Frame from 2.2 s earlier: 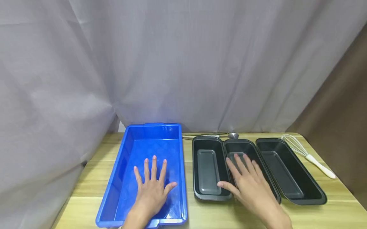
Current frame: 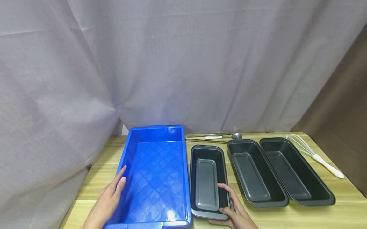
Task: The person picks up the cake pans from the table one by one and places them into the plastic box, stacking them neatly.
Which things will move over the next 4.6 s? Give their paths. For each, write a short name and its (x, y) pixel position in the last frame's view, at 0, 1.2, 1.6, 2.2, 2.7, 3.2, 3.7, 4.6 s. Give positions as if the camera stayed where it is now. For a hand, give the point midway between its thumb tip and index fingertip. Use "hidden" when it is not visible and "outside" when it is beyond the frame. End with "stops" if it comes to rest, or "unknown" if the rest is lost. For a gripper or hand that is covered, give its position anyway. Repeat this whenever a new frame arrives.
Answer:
small dark loaf pan: (209, 181) (205, 165) (174, 160) (146, 164) (149, 167) stops
right hand: (225, 194) (222, 179) (193, 170) (165, 171) (168, 172) (171, 176) (168, 175) (218, 176)

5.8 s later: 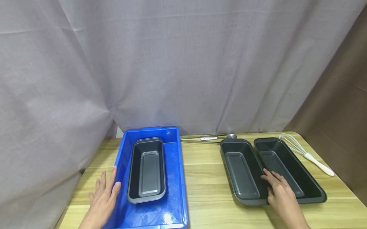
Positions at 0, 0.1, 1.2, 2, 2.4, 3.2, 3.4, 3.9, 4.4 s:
medium dark loaf pan: (245, 171) (244, 171) (230, 172) (227, 169) (223, 167) (189, 161) (175, 161) (148, 165) (144, 167)
right hand: (271, 181) (271, 182) (248, 180) (243, 186) (237, 185) (205, 177) (192, 176) (164, 177) (159, 177)

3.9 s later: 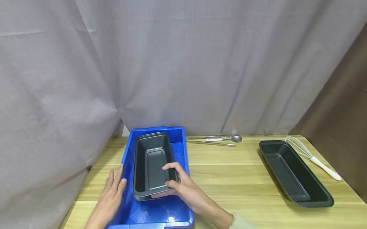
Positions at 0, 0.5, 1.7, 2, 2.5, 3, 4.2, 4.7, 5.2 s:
right hand: (170, 175) (165, 175) (167, 177) (168, 180) (170, 176) (215, 174) (312, 178) (312, 182) (315, 184)

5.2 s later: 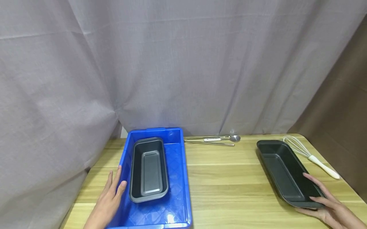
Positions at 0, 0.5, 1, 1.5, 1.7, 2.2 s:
large dark loaf pan: (289, 174) (283, 176) (275, 172) (256, 165) (241, 162) (202, 160)
right hand: (313, 183) (305, 191) (296, 191) (277, 186) (263, 183) (222, 180)

